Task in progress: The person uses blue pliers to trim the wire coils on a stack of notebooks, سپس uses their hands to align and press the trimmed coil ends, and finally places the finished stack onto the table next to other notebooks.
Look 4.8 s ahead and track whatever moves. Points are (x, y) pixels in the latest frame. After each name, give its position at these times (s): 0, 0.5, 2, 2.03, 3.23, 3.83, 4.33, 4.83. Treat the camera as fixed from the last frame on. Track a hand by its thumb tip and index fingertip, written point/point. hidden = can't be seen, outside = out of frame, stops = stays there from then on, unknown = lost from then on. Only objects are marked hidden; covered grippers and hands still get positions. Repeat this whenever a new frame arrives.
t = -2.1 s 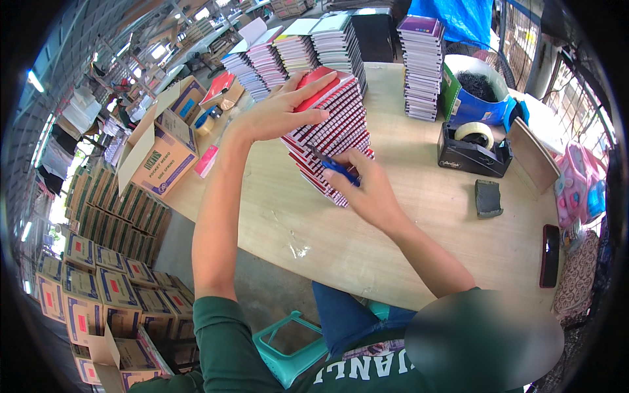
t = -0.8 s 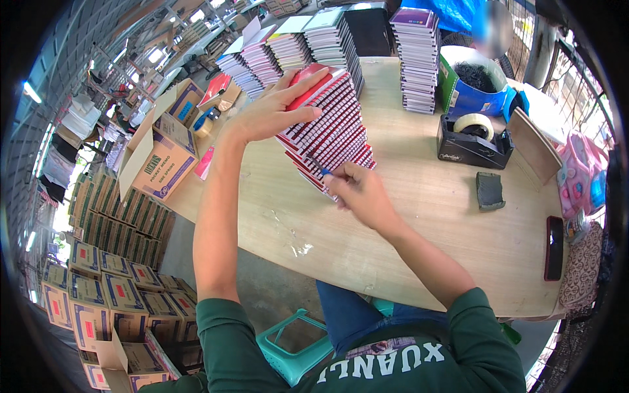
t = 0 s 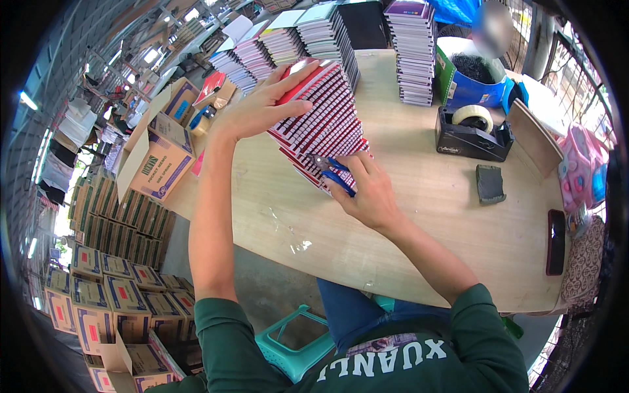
blue-handled pliers: (333, 170) (327, 173) (333, 183) (333, 182) (337, 184) (345, 190) stops
right hand: (329, 183)/(340, 163) (326, 186)/(339, 168) (331, 193)/(344, 173) (331, 193)/(343, 174) (339, 193)/(348, 174) (342, 198)/(351, 186) (343, 197)/(351, 186) (343, 204)/(350, 185)

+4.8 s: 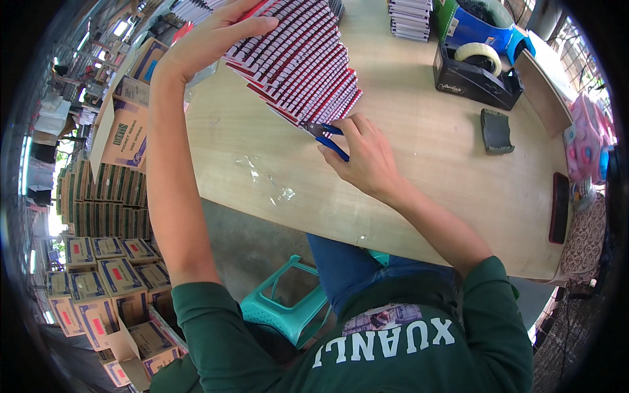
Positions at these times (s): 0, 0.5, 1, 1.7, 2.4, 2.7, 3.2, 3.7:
blue-handled pliers: (326, 135) (325, 140) (337, 137) (340, 139) (342, 150) (344, 146) (339, 137) (339, 141)
stack of red spiral notebooks: (297, 59) (295, 65) (298, 68) (298, 70) (298, 77) (299, 79) (301, 92) (312, 106)
right hand: (327, 146)/(335, 123) (326, 152)/(339, 128) (338, 151)/(350, 125) (337, 149)/(350, 130) (335, 150)/(343, 148) (341, 156)/(350, 136) (342, 140)/(349, 137) (340, 151)/(345, 132)

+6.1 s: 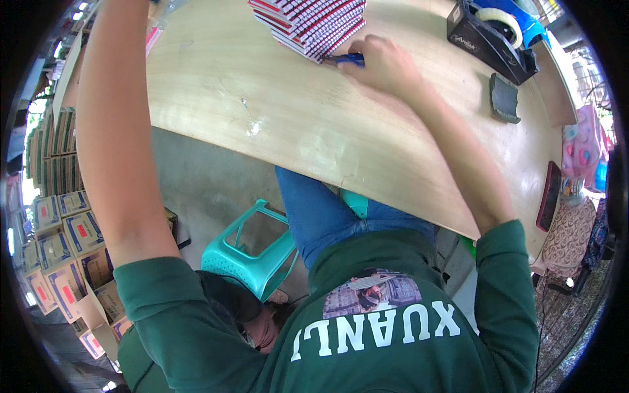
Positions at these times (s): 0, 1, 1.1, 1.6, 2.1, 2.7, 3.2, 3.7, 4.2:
blue-handled pliers: (344, 60) (415, 86) (430, 90) (451, 91) stops
stack of red spiral notebooks: (312, 22) outside outside outside (334, 1) outside outside outside hidden
right hand: (345, 67)/(357, 57) (406, 96)/(420, 77) (422, 103)/(439, 83) (305, 78)/(352, 48) (281, 80)/(321, 65) (357, 2)/outside outside outside (341, 43)/(374, 23)

